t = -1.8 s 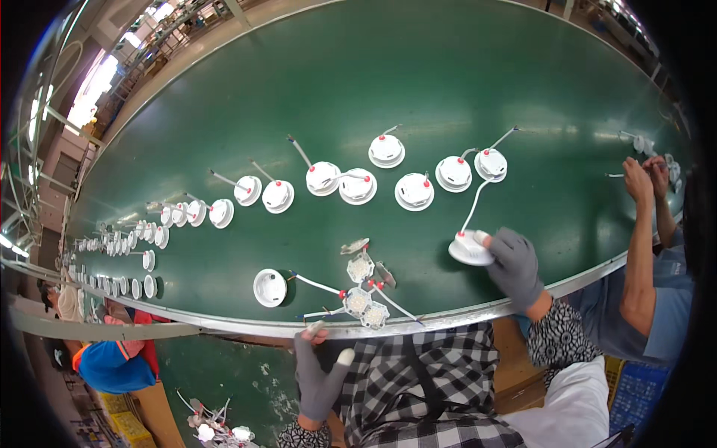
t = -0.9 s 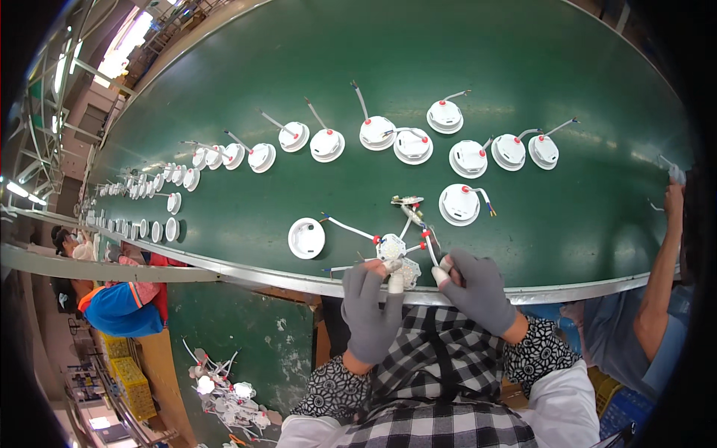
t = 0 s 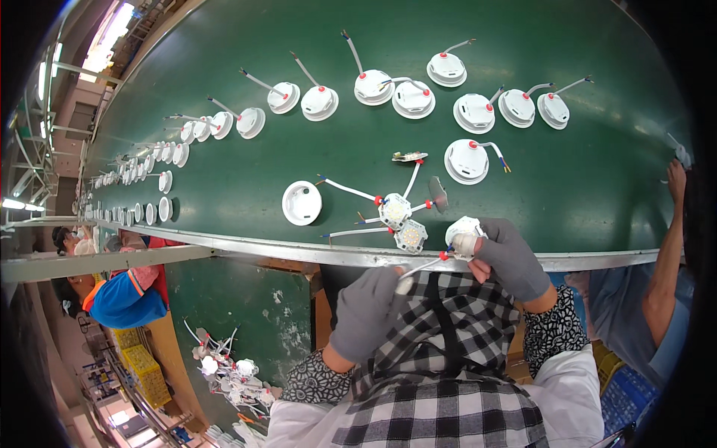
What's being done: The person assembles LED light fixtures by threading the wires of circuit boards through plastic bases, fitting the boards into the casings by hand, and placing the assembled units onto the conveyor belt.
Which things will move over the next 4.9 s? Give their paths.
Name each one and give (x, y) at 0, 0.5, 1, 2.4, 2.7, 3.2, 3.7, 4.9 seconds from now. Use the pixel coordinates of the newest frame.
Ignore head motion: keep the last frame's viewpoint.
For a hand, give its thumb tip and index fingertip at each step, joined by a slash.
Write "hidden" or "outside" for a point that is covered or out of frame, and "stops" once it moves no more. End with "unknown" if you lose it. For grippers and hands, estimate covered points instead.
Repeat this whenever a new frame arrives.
octagonal LED board with cable: (464, 235) (465, 252) (446, 276) (493, 229) (421, 247) (468, 263) (463, 298) (379, 301)
white round plastic casing: (301, 203) (301, 203) (301, 203) (300, 200) (395, 253) (396, 291) (337, 279) (353, 281)
left hand: (405, 287)/(401, 271) (377, 301)/(369, 308) (422, 308)/(418, 294) (289, 197)/(290, 184) (375, 257)/(372, 231) (411, 321)/(387, 262) (371, 295)/(319, 262) (369, 296)/(331, 266)
right hand: (464, 239)/(462, 254) (459, 255)/(450, 261) (440, 286)/(432, 284) (487, 226)/(481, 221) (393, 263)/(398, 254) (447, 271)/(447, 254) (446, 306)/(451, 297) (384, 315)/(384, 297)

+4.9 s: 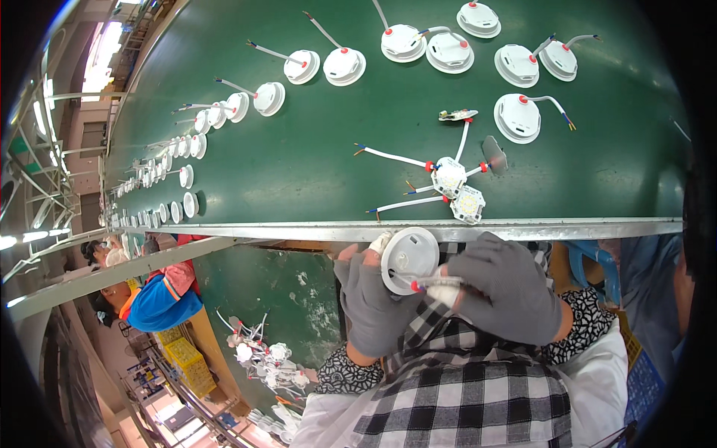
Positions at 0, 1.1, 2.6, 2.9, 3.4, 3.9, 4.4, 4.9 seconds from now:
octagonal LED board with cable: (439, 281) (423, 292) hidden hidden hidden (457, 343) (436, 358) (432, 350)
white round plastic casing: (410, 261) (427, 281) (462, 351) (461, 379) (458, 383) (446, 352) (433, 364) (433, 357)
left hand: (424, 274)/(382, 245) (396, 304)/(390, 256) (432, 358)/(430, 350) (427, 365)/(430, 385) (426, 357)/(414, 387) (456, 357)/(446, 317) (454, 392)/(438, 324) (455, 386)/(431, 313)
right hand: (446, 297)/(446, 277) (426, 321)/(441, 246) (466, 369)/(455, 327) (468, 398)/(458, 358) (468, 393)/(456, 364) (440, 373)/(450, 306) (467, 385)/(463, 375) (458, 378)/(447, 362)

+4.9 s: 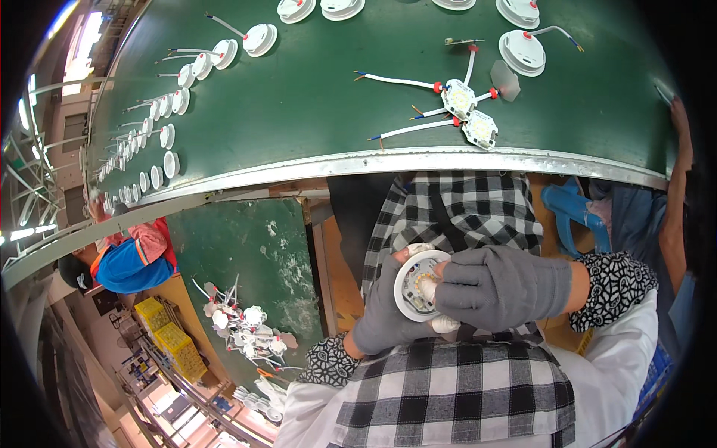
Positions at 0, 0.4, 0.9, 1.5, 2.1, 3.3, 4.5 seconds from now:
octagonal LED board with cable: (422, 287) (423, 281) (426, 274) (423, 284) (422, 282) (414, 279) (414, 272)
white round plastic casing: (425, 286) (417, 280) (427, 271) (429, 282) (428, 280) (418, 278) (420, 272)
left hand: (452, 332)/(417, 246) (408, 274)/(416, 241) (432, 282)/(429, 236) (454, 326)/(434, 247) (451, 317)/(433, 248) (438, 317)/(419, 240) (446, 307)/(422, 238)
right hand: (455, 320)/(442, 295) (454, 283)/(435, 279) (444, 264)/(440, 241) (429, 274)/(421, 266) (423, 279)/(418, 268) (425, 272)/(414, 254) (422, 270)/(408, 250)

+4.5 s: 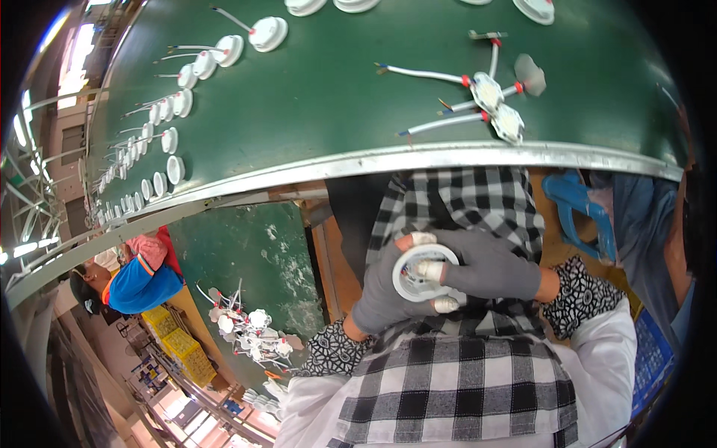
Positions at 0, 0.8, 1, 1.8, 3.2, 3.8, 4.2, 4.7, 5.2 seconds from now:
white round plastic casing: (426, 273) (453, 202) (497, 150) (317, 1) (328, 39) (311, 36) stops
octagonal LED board with cable: (487, 35) (487, 35) (487, 35) (503, 49) (561, 37) (393, 136) (337, 162) (413, 150) (456, 142)
octagonal LED board with cable: (530, 75) (530, 75) (530, 75) (530, 75) (530, 75) (488, 99) (279, 125) stops
left hand: (452, 308)/(427, 240) (385, 251)/(386, 233) (343, 203)/(364, 193) (345, 20)/(309, 4) (333, 47)/(312, 39) (377, 167)/(387, 145) (315, 184)/(304, 164) (366, 175)/(385, 182) (358, 213)/(350, 191)
right hand: (427, 272)/(414, 252) (450, 188)/(442, 209) (509, 139)/(476, 149) (507, 66)/(506, 43) (561, 48)/(552, 41) (503, 139)/(506, 99) (367, 126)/(360, 134) (410, 146)/(401, 166) (458, 131)/(471, 155)

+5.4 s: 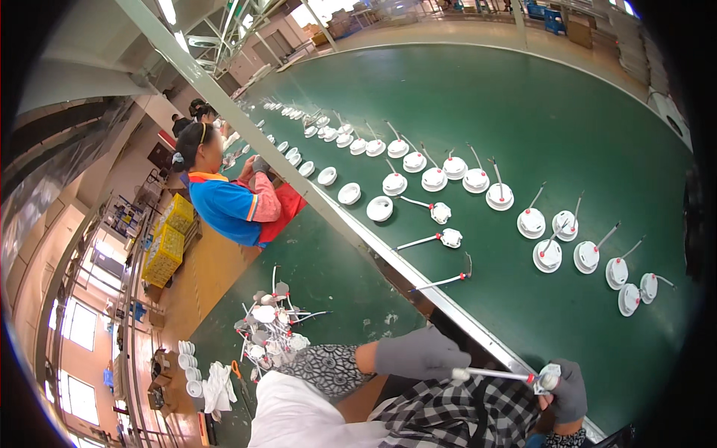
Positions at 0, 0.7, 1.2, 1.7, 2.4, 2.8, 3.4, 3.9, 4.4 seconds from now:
octagonal LED board with cable: (547, 379) (586, 346) (557, 379) (550, 368) (553, 406) (513, 396) (498, 391) (493, 402) (495, 411)
white round plastic casing: (380, 208) (413, 209) (522, 365) (518, 395) (489, 369) (498, 384) (499, 390) (494, 396) (495, 403)
left hand: (455, 377)/(459, 367) (401, 208)/(399, 206) (509, 367)/(511, 357) (501, 421)/(520, 370) (485, 394)/(487, 346) (486, 402)/(497, 365) (474, 401)/(489, 373) (467, 392)/(478, 389) (466, 409)/(477, 401)
right hand: (552, 373)/(545, 379) (588, 344)/(585, 331) (545, 376)/(556, 371) (548, 366)/(543, 362) (550, 404)/(547, 411) (510, 403)/(513, 396) (477, 407)/(522, 369) (478, 414)/(524, 373) (475, 432)/(507, 385)

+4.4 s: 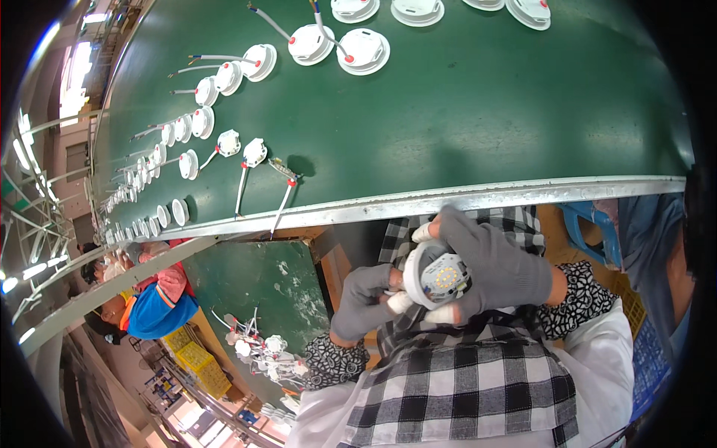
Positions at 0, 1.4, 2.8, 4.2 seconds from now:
octagonal LED board with cable: (445, 279) hidden (427, 323) (425, 303)
white round plastic casing: (432, 274) (454, 304) (425, 323) (429, 301)
left hand: (408, 303)/(413, 283) (431, 315)/(389, 279) (447, 370)/(436, 278) (451, 328)/(430, 266)
right hand: (436, 331)/(427, 241) (447, 336)/(456, 283) (457, 330)/(443, 327) (425, 299)/(421, 283)

